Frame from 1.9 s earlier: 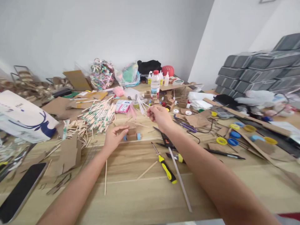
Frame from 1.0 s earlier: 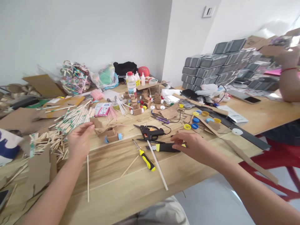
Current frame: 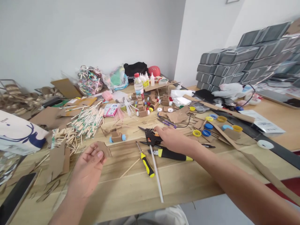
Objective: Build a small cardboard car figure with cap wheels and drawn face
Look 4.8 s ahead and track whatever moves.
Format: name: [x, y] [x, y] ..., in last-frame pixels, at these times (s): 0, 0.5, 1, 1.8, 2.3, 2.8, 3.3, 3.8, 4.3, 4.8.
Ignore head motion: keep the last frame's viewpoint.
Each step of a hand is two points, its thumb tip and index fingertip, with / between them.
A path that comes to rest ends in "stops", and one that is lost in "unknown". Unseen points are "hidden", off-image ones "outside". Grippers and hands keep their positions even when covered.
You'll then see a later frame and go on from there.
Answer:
small folded cardboard box piece: [104, 149] [102, 158] [107, 151] [126, 129] [134, 111] [138, 107] [145, 109] stops
black hot glue gun: [152, 137] [164, 161] [142, 163] [143, 160] stops
black-handled scissors: [145, 130] [145, 130] [145, 130] [150, 131] [150, 115] [151, 119] [156, 116] [158, 119] [158, 120] [156, 121]
left hand: [108, 151]/[97, 146] [101, 155]/[99, 154] [108, 147]/[105, 150] [129, 126]/[124, 131] [141, 108]/[132, 112] [143, 105]/[135, 109] [152, 108]/[145, 113] [155, 109]/[147, 115] [154, 109]/[146, 114] [154, 108]/[145, 114]
right hand: [165, 140]/[156, 135] [178, 157]/[169, 155] [155, 151]/[149, 159] [159, 135]/[155, 136] [151, 116]/[152, 127] [150, 124]/[146, 133] [153, 119]/[152, 130] [148, 121]/[156, 131] stops

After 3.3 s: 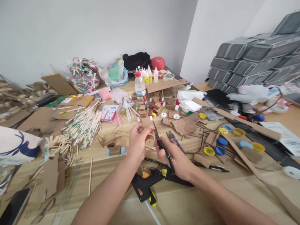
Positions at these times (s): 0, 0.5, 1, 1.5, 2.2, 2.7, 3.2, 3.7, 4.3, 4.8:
small folded cardboard box piece: [147, 124] [151, 125] [150, 125] [148, 125] [151, 129] [149, 129] [114, 142] [107, 140] [110, 143] [111, 143]
black-handled scissors: [161, 144] [163, 145] [163, 145] [161, 145] [167, 146] [163, 145] [164, 146] [172, 144] stops
left hand: [156, 125]/[147, 127] [159, 126]/[149, 130] [158, 127]/[148, 130] [158, 127]/[146, 130] [157, 134]/[150, 136] [153, 134]/[145, 138] [117, 138]/[112, 147] [106, 141]/[101, 141] [105, 144]/[104, 142] [110, 148]/[111, 141]
right hand: [157, 148]/[155, 150] [150, 143]/[159, 151] [149, 143]/[159, 152] [149, 140]/[159, 151] [158, 144]/[166, 151] [148, 145]/[165, 154] [167, 146]/[170, 151] [114, 144]/[110, 141] [115, 145]/[113, 143] [115, 146]/[113, 144]

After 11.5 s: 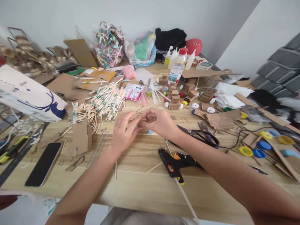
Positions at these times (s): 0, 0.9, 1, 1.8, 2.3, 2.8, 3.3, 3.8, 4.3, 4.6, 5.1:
small folded cardboard box piece: [142, 120] [139, 123] [138, 120] [137, 121] [140, 125] [143, 128] [149, 131] [148, 128] [146, 127] [144, 125] [144, 119]
left hand: [140, 125]/[142, 118] [143, 129]/[136, 118] [139, 127]/[134, 117] [131, 121]/[136, 123] [135, 124]/[141, 125] [138, 133]/[142, 124] [146, 140]/[148, 123] [144, 137]/[144, 126] [143, 136]/[145, 125] [146, 132]/[145, 125] [148, 129]/[144, 113]
right hand: [140, 124]/[142, 120] [144, 126]/[140, 117] [148, 124]/[146, 115] [199, 172]/[191, 161] [170, 155]/[162, 138] [147, 143]/[142, 123] [155, 131]/[152, 131] [151, 130]/[151, 128] [144, 130]/[147, 125] [139, 132]/[145, 123] [147, 125]/[144, 114]

